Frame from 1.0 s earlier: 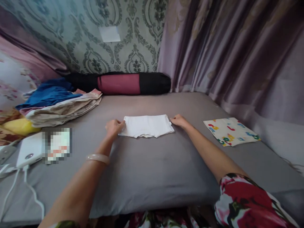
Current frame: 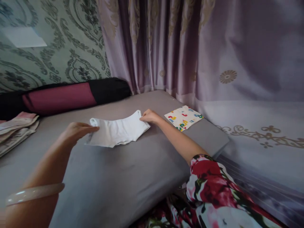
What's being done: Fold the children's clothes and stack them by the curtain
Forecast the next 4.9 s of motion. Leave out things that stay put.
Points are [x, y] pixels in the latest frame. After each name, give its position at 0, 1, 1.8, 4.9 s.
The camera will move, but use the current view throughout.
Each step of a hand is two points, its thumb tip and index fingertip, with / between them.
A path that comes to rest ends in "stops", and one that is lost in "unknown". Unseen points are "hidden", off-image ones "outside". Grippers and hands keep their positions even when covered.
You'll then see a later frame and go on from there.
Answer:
white folded child's garment: [119, 131] [183, 115] [182, 116] [179, 117]
right hand: [141, 121]/[143, 121] [198, 99]/[198, 98] [198, 103]/[197, 102] [137, 140]/[137, 131]

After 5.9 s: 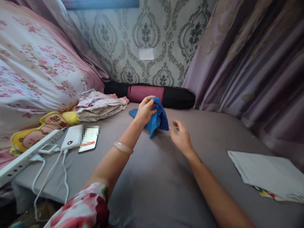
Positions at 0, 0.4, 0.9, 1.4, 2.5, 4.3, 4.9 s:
blue Pepsi T-shirt: [157, 118] [161, 125] [168, 126] [168, 145] [165, 150] [170, 118] [173, 110]
left hand: [155, 99]/[155, 97] [164, 107]/[159, 104] [166, 132]/[163, 126] [145, 109]/[143, 109] [153, 128]/[153, 129] [155, 71]/[151, 70] [156, 64]/[154, 66]
right hand: [171, 127]/[171, 121] [170, 119]/[169, 115] [179, 116]/[175, 117] [192, 126]/[187, 124] [180, 129]/[179, 132] [214, 77]/[210, 82] [215, 68]/[210, 71]

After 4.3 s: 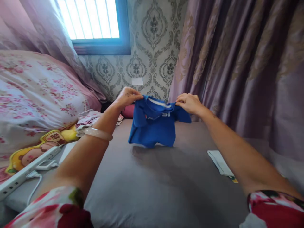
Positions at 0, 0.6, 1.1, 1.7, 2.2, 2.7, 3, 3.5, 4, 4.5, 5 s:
blue Pepsi T-shirt: [154, 125] [157, 119] [156, 117] [152, 119] [154, 151] [156, 159] [156, 158] [157, 156] [157, 156] [155, 155] [155, 154]
left hand: [141, 95]/[139, 95] [142, 91]/[141, 92] [138, 88]/[140, 89] [132, 85]/[133, 84] [137, 103]/[136, 104] [143, 122]/[143, 124] [144, 123]/[144, 125] [145, 126]/[145, 127] [148, 126]/[146, 127] [139, 126]/[137, 129] [137, 128]/[133, 128]
right hand: [177, 97]/[176, 99] [178, 92]/[177, 93] [179, 90]/[176, 90] [189, 90]/[185, 87] [176, 107]/[173, 106] [169, 125]/[168, 126] [168, 126]/[167, 127] [166, 126]/[165, 128] [162, 127]/[163, 128] [170, 126]/[171, 129] [174, 129]/[177, 131]

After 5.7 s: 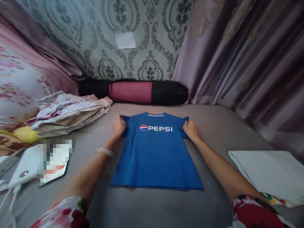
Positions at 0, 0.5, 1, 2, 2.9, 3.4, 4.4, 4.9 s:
left hand: [123, 117]/[123, 117] [125, 118]/[122, 118] [118, 133]/[114, 136] [119, 174]/[109, 178] [125, 157]/[117, 156] [119, 163]/[114, 155] [178, 127]/[175, 122] [180, 123]/[177, 118]
right hand: [187, 122]/[187, 122] [188, 122]/[188, 122] [197, 135]/[195, 137] [193, 174]/[200, 183] [167, 140]/[173, 132] [176, 165]/[175, 149] unknown

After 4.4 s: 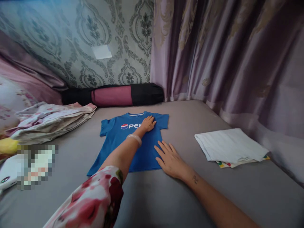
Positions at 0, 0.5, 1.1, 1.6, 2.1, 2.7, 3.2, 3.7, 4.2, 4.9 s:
left hand: [156, 121]/[154, 117] [158, 117]/[156, 114] [169, 125]/[165, 122] [161, 115]/[160, 116] [145, 116]/[142, 117] [142, 121]/[142, 119] [143, 122]/[144, 115] [143, 123]/[146, 115] [146, 124]/[150, 122] [138, 121]/[140, 116]

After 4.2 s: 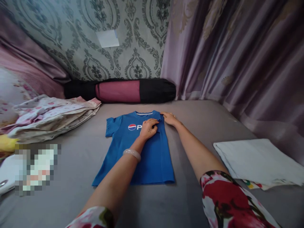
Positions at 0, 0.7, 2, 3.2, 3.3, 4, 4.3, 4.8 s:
left hand: [155, 127]/[160, 124] [147, 122]/[150, 117] [149, 157]/[151, 148] [109, 147]/[108, 148] [109, 148]/[109, 149] [109, 149]/[110, 151] [106, 150]/[109, 152] [109, 150]/[109, 153]
right hand: [164, 115]/[160, 113] [151, 119]/[155, 114] [149, 117]/[154, 112] [149, 121]/[153, 116] [148, 121]/[153, 116] [128, 119]/[133, 114] [122, 118]/[124, 117] [105, 127]/[107, 125]

